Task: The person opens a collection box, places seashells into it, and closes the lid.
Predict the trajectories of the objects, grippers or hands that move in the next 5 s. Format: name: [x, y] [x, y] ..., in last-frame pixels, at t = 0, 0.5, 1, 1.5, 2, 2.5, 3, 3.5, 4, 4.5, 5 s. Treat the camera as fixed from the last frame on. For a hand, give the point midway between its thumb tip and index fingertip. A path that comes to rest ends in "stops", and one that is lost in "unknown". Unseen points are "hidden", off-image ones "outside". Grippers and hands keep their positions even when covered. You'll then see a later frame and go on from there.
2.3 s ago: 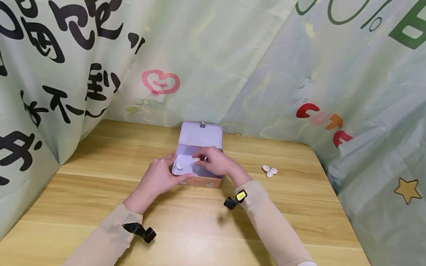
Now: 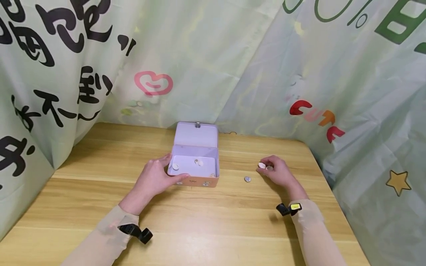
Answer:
white oval seashell: [262, 166] [261, 165] [260, 166] [260, 165] [263, 160] [252, 154] [232, 150] [218, 151] [208, 151] [202, 152] [194, 157]
right hand: [263, 167] [264, 168] [262, 168] [262, 167] [264, 161] [253, 155] [233, 151] [219, 153] [209, 154] [203, 155] [195, 160]

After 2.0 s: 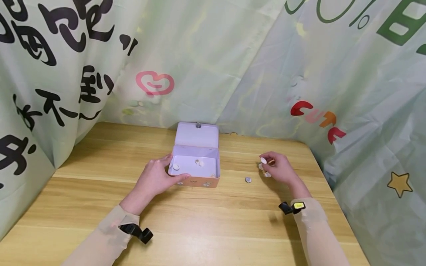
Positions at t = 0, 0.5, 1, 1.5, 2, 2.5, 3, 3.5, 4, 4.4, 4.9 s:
white oval seashell: [264, 160] [253, 154] [233, 150] [219, 151] [209, 151] [203, 152] [194, 157] [190, 161] [185, 172] stops
right hand: [265, 161] [254, 156] [234, 152] [220, 153] [210, 154] [204, 155] [196, 160] [192, 165] [200, 158] [218, 154] [241, 157]

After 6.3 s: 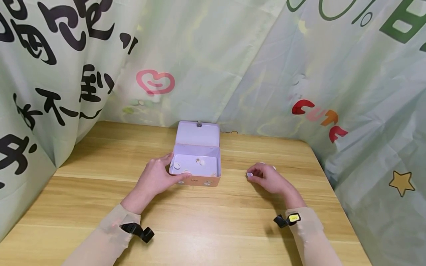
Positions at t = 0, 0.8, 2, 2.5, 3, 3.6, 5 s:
small gray round seashell: [250, 175] [244, 163] [221, 156] [208, 155] [198, 158] [194, 174] [194, 174]
right hand: [252, 176] [245, 164] [222, 158] [210, 158] [200, 161] [199, 159] [241, 156]

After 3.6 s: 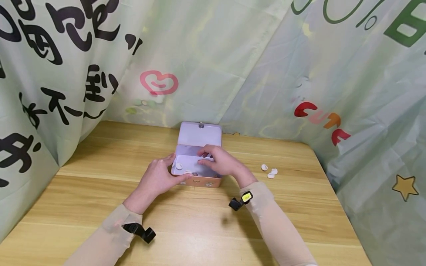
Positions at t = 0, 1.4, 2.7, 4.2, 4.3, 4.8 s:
white ridged seashell: [264, 168] hidden [265, 168] [262, 159] [260, 159] [252, 155]
right hand: [201, 160] [243, 157] [268, 168] [264, 159] [262, 159] [252, 156]

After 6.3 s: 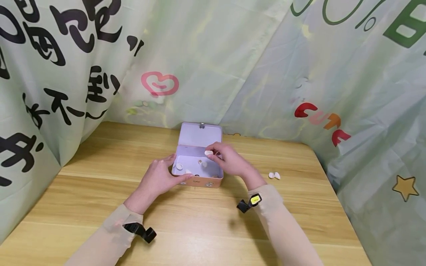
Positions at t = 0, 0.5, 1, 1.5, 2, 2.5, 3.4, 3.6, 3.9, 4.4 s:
right hand: [209, 155] [201, 160] [212, 155] [236, 155] [260, 163] [274, 172] [274, 177] [274, 178] [274, 177] [272, 172]

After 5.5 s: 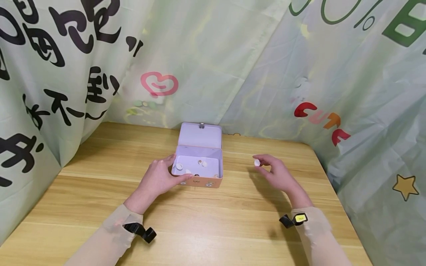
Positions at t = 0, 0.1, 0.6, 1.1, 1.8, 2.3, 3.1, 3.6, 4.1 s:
white round seashell: [257, 163] [256, 163] [247, 161] [237, 158] [216, 155] [202, 156] [184, 171] stops
right hand: [258, 163] [257, 164] [248, 163] [238, 160] [216, 159] [202, 160] [206, 159] [237, 161] [267, 167]

